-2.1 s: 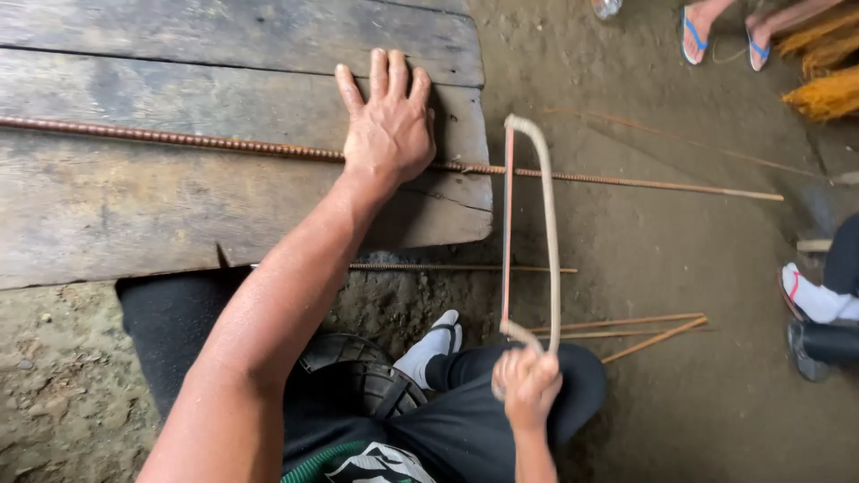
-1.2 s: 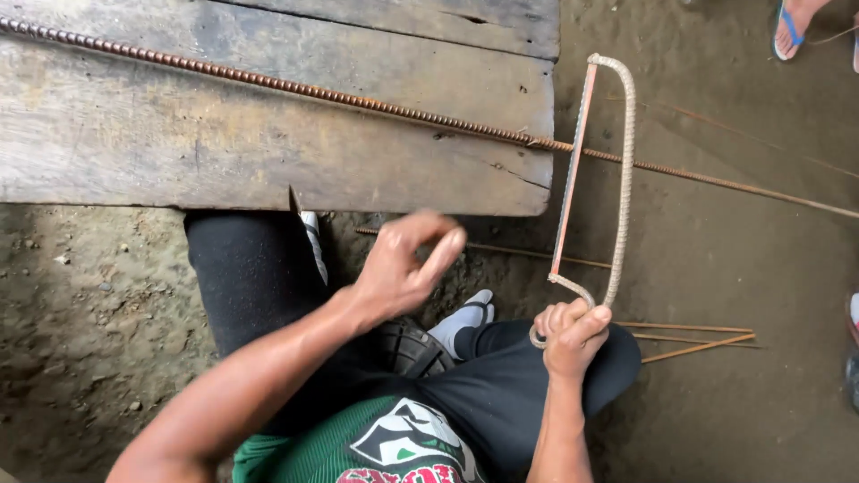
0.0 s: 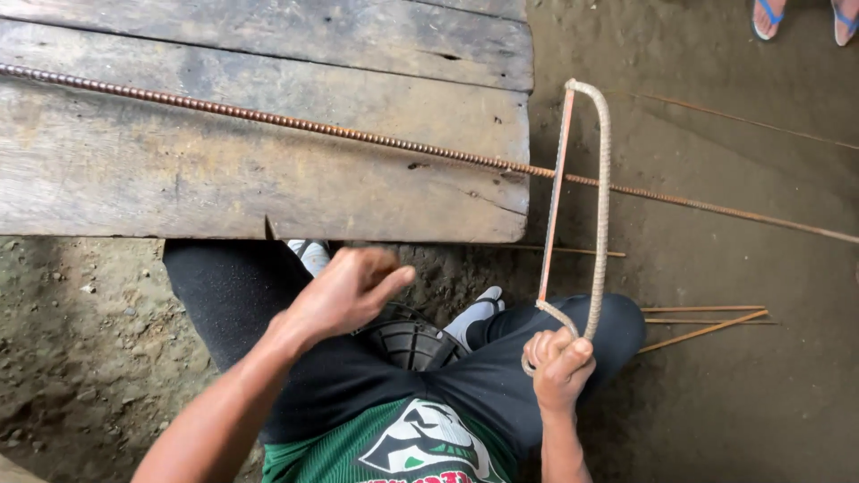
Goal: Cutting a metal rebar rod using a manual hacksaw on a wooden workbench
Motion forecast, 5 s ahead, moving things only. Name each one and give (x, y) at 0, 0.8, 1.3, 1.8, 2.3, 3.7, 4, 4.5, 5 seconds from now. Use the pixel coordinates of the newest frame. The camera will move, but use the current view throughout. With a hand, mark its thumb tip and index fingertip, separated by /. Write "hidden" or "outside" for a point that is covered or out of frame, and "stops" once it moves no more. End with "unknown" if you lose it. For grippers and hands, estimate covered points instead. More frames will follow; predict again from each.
hacksaw with bent rebar frame: (576, 219) (568, 234) (564, 228) (572, 178) (578, 146) (568, 271) (580, 128) (569, 215) (557, 275)
left hand: (414, 272)/(378, 295) (491, 118)/(483, 73) (487, 115)/(481, 72) (479, 107)/(480, 67) (474, 114)/(476, 71) (470, 113)/(472, 67) (469, 112)/(470, 68) stops
right hand: (575, 343)/(560, 357) (567, 355)/(558, 370) (575, 332)/(554, 355) (568, 303)/(553, 303) (599, 246)/(569, 278) (577, 385)/(550, 405) (583, 254)/(550, 272) (570, 322)/(548, 342) (557, 384)/(534, 405)

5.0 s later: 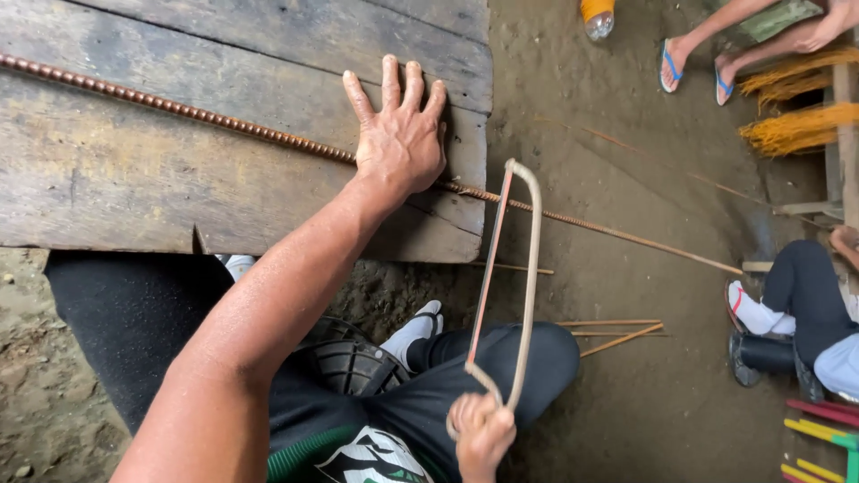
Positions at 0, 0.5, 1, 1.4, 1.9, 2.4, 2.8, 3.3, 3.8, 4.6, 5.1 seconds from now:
hacksaw with bent rebar frame: (507, 291) (537, 149) (528, 205) (546, 152) (552, 150) (525, 230) (532, 214) (528, 290) (539, 161) (530, 204) (545, 162)
left hand: (428, 125)/(437, 81) (431, 125)/(438, 81) (429, 128)/(440, 79) (448, 138)/(441, 90) (470, 157)/(451, 93) (468, 153)/(446, 89) stops
right hand: (504, 399)/(482, 421) (548, 255)/(512, 275) (526, 316)/(508, 333) (553, 241)/(508, 250) (553, 258)/(502, 257) (540, 349)/(495, 364) (553, 319)/(512, 344) (549, 420)/(508, 431) (559, 263)/(514, 291) (519, 310)/(502, 338) (538, 286)/(497, 304)

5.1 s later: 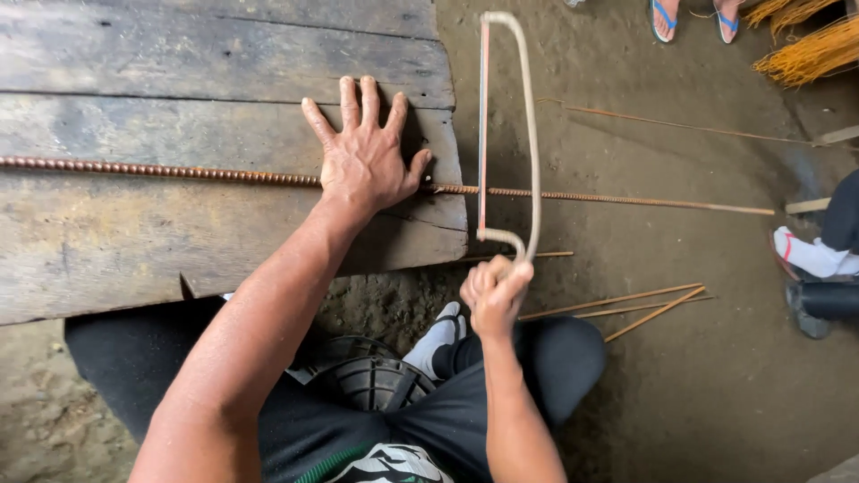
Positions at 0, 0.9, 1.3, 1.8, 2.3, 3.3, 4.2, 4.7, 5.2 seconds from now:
hacksaw with bent rebar frame: (510, 150) (507, 146) (506, 161) (501, 247) (507, 282) (506, 176) (503, 168) stops
left hand: (428, 153)/(399, 94) (419, 134)/(413, 104) (420, 133)/(412, 96) (418, 132)/(410, 89) (412, 133)/(406, 92) (414, 133)/(402, 87) (420, 137)/(403, 90) (429, 135)/(397, 101) (430, 136)/(427, 118)
right hand: (525, 276)/(489, 301) (510, 266)/(482, 285) (512, 285)/(483, 302) (495, 362)/(484, 381) (520, 404)/(495, 421) (528, 307)/(492, 329) (511, 291)/(482, 311) (517, 292)/(486, 311) (519, 297)/(486, 313)

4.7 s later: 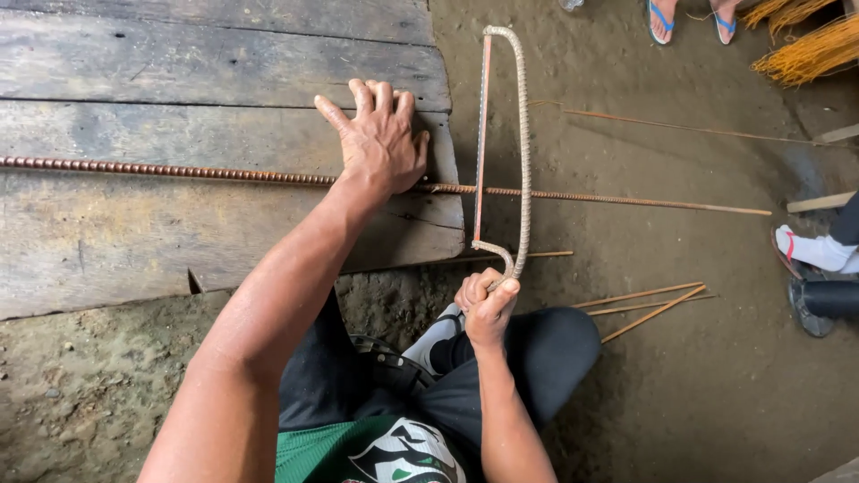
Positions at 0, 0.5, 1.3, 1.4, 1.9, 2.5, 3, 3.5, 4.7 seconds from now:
hacksaw with bent rebar frame: (503, 164) (504, 165) (501, 171) (494, 172) (502, 240) (505, 268) (499, 264) (498, 269) (486, 255)
left hand: (426, 134)/(395, 102) (428, 134)/(424, 117) (418, 120)/(412, 92) (417, 120)/(410, 91) (421, 124)/(414, 90) (407, 127)/(410, 104) (426, 202)/(441, 164) (417, 186)/(425, 177) (404, 193)/(420, 176)
right hand: (513, 282)/(483, 302) (515, 286)/(484, 304) (522, 287)/(489, 314) (510, 290)/(486, 313) (516, 347)/(493, 370) (531, 396)/(501, 409) (512, 392)/(492, 399) (530, 401)/(495, 414) (511, 377)/(490, 399)

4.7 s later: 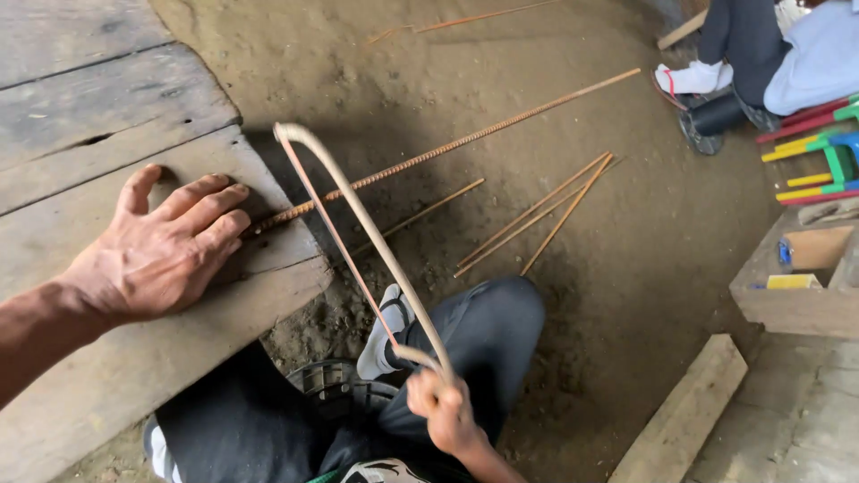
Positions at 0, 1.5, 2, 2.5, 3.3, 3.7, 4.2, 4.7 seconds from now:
hacksaw with bent rebar frame: (372, 259) (387, 281) (313, 147) (338, 170) (319, 132) (412, 277) (318, 138) (365, 191)
left hand: (231, 247)/(245, 213) (238, 240)/(249, 216) (233, 236)/(248, 208) (243, 232)/(253, 204) (241, 228)/(244, 203) (240, 226)/(245, 203) (239, 229)/(243, 204) (246, 229)/(254, 197)
right hand: (444, 382)/(437, 403) (445, 391)/(452, 408) (382, 285)/(381, 296) (385, 294)/(371, 285) (398, 241)/(389, 275) (477, 388)/(458, 415) (398, 267)/(387, 306) (399, 320)/(416, 341)

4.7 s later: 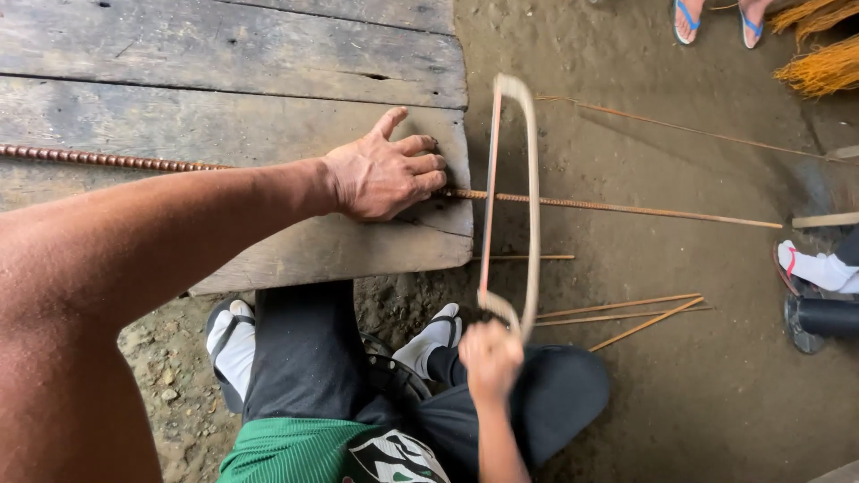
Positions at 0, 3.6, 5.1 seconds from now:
hacksaw with bent rebar frame: (511, 216) (514, 231) (515, 177)
right hand: (483, 336)/(488, 362) (522, 338)/(485, 322) (549, 265)/(524, 301)

